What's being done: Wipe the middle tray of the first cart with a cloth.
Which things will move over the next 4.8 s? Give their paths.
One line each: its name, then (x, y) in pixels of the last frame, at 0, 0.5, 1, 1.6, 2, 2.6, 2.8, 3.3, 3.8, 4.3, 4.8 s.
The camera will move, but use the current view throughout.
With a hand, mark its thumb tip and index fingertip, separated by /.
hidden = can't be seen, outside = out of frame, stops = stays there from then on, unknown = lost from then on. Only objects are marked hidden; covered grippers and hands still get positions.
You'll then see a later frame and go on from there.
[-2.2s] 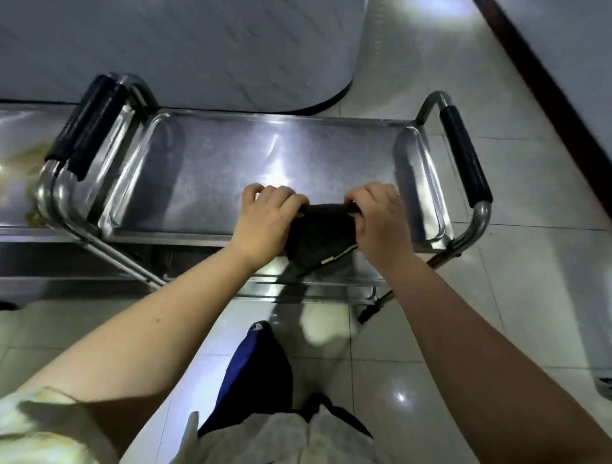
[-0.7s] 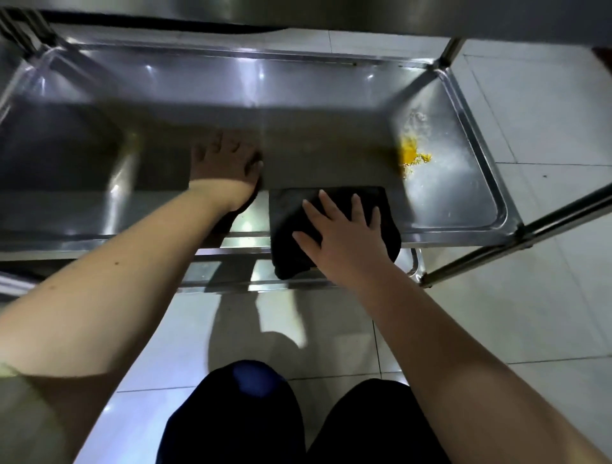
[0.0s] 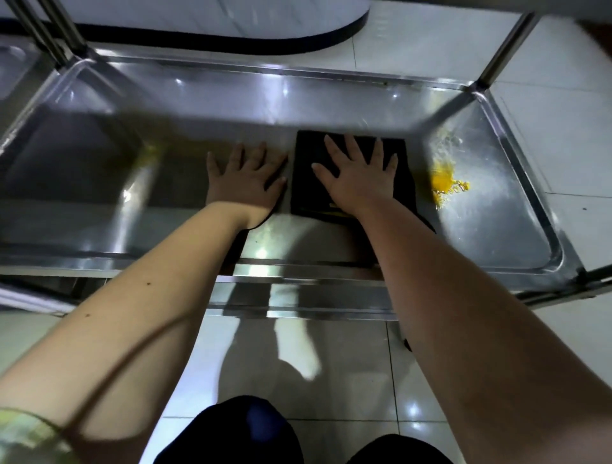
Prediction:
black and yellow cleaning cloth: (352, 177) (362, 214) (355, 172) (438, 252) (421, 154) (463, 239) (457, 159) (496, 228) (453, 157) (430, 188) (402, 137)
left hand: (281, 177)/(282, 149) (282, 176)/(283, 148) (283, 178)/(284, 148) (359, 174)/(353, 144) (357, 173)/(354, 144) (360, 174)/(355, 144) (358, 174)/(356, 143) (360, 174)/(357, 144) (360, 175)/(358, 144) (358, 173)/(357, 144) (349, 167)/(340, 136)
right hand: (317, 167)/(332, 139) (325, 200)/(335, 166) (319, 163)/(334, 136) (407, 246)/(409, 202) (392, 143)/(401, 118) (432, 219)/(439, 182) (429, 145)/(441, 124) (462, 214)/(467, 183) (424, 141)/(434, 121) (401, 181)/(406, 148) (375, 126)/(386, 106)

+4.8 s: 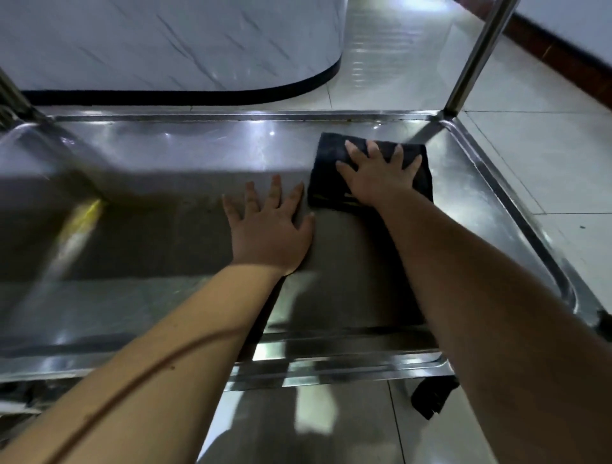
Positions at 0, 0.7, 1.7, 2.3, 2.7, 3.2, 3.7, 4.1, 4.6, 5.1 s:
black and yellow cleaning cloth: (370, 174) (378, 275) (239, 287) (251, 189) (240, 290) (253, 193) (218, 284) (203, 259) (183, 210) (174, 189)
left hand: (310, 212)/(299, 178) (254, 211)/(257, 184) (178, 206)/(180, 177) (174, 204)/(177, 174) (172, 205)/(175, 175) (171, 205)/(176, 175) (164, 199)/(173, 172) (163, 210)/(165, 175) (221, 198)/(197, 163) (209, 183)/(195, 154)
right hand: (338, 165)/(349, 143) (332, 261)/(341, 221) (194, 289)/(207, 238) (211, 186)/(224, 156) (196, 291)/(213, 234) (213, 197)/(228, 164) (165, 286)/(192, 231) (179, 235)/(198, 188) (255, 210)/(259, 185) (247, 207)/(255, 181)

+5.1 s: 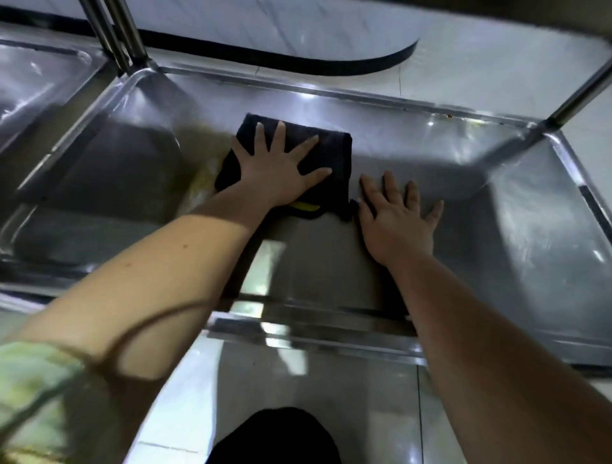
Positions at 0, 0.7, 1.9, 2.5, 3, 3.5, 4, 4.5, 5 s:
black and yellow cleaning cloth: (289, 166) (275, 264) (149, 244) (173, 203) (172, 198) (146, 189) (157, 161) (84, 243) (142, 142)
left hand: (328, 169)/(312, 134) (329, 279)/(309, 219) (218, 237)/(189, 191) (226, 192)/(210, 153) (217, 199)/(211, 160) (193, 181)/(186, 142) (202, 157)/(189, 124) (143, 222)/(129, 177) (189, 140)/(176, 111)
right hand: (360, 199)/(368, 173) (376, 254)/(373, 220) (379, 257)/(384, 226) (270, 208)/(283, 178) (271, 207)/(280, 177) (245, 192)/(257, 164) (233, 196)/(248, 163) stops

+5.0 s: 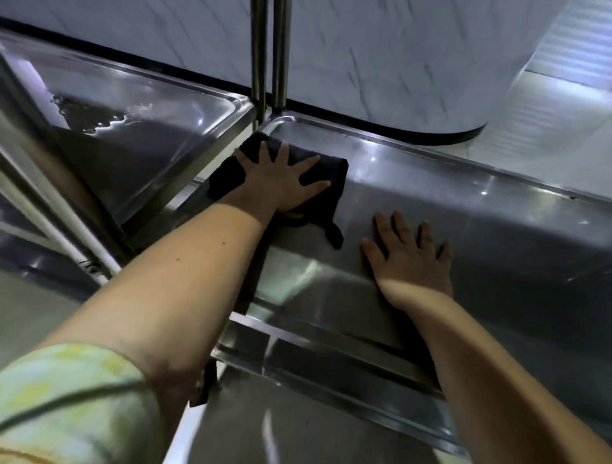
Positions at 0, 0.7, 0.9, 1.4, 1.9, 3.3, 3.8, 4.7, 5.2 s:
black and yellow cleaning cloth: (282, 178) (317, 298) (359, 265) (380, 214) (401, 323) outside outside outside outside
left hand: (329, 184)/(315, 156) (384, 314)/(373, 254) (421, 266)/(405, 222) (437, 223)/(413, 188) (484, 347)/(452, 279) (539, 302)/(534, 266) (537, 296)/(528, 260) (537, 300)/(531, 260) (542, 299)/(540, 264)
right hand: (368, 239)/(380, 211) (457, 262)/(459, 238) (465, 269)/(469, 239) (467, 267)/(471, 238) (516, 291)/(505, 265) outside outside (600, 280)/(600, 252) outside

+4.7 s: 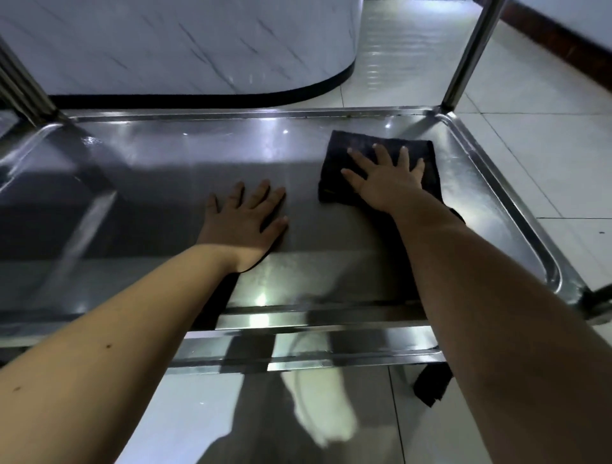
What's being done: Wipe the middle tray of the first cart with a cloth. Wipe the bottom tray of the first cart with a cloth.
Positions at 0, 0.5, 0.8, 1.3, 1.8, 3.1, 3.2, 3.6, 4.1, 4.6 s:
black and yellow cleaning cloth: (381, 172) (458, 219) (429, 160) (348, 274) (348, 274) (368, 419) (367, 415) (363, 327) (369, 335) (368, 338)
left hand: (284, 216)/(281, 184) (284, 214)/(287, 185) (284, 215)/(287, 185) (278, 214)/(283, 194) (322, 231)/(318, 208) (349, 406)/(353, 391) (347, 393)/(351, 378) (333, 325)/(327, 294) (314, 323)/(313, 298) (312, 313)/(311, 291)
right hand: (343, 181)/(349, 156) (418, 224)/(418, 192) (393, 159)/(401, 143) (302, 283)/(304, 237) (353, 234)/(352, 217) (405, 408)/(393, 392) (402, 396)/(390, 382) (362, 322)/(373, 294) (347, 343)/(355, 313) (347, 336)/(352, 307)

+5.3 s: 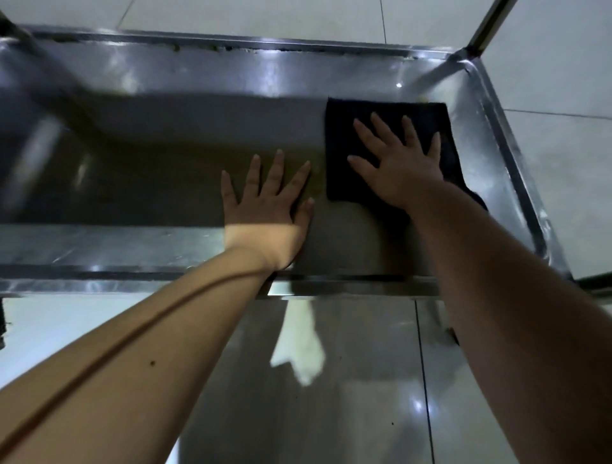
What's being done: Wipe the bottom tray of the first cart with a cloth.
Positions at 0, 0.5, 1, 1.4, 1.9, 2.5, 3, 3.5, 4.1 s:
black and yellow cleaning cloth: (392, 153) (424, 194) (450, 195) (370, 251) (306, 135) (292, 251) (294, 140) (284, 229) (198, 237)
left hand: (309, 195)/(306, 158) (310, 198)/(306, 159) (311, 199)/(308, 160) (265, 178)/(262, 139) (220, 182)/(217, 145) (214, 183)/(216, 147) (213, 184)/(212, 145) (176, 170)/(182, 135) (230, 248)/(233, 201)
right hand: (351, 158)/(359, 121) (386, 183)/(390, 146) (408, 190)/(419, 156) (321, 262)/(329, 211) (260, 135)/(272, 106) (248, 257)/(252, 209) (252, 144)/(263, 114) (227, 239)/(236, 194) (264, 182)/(276, 157)

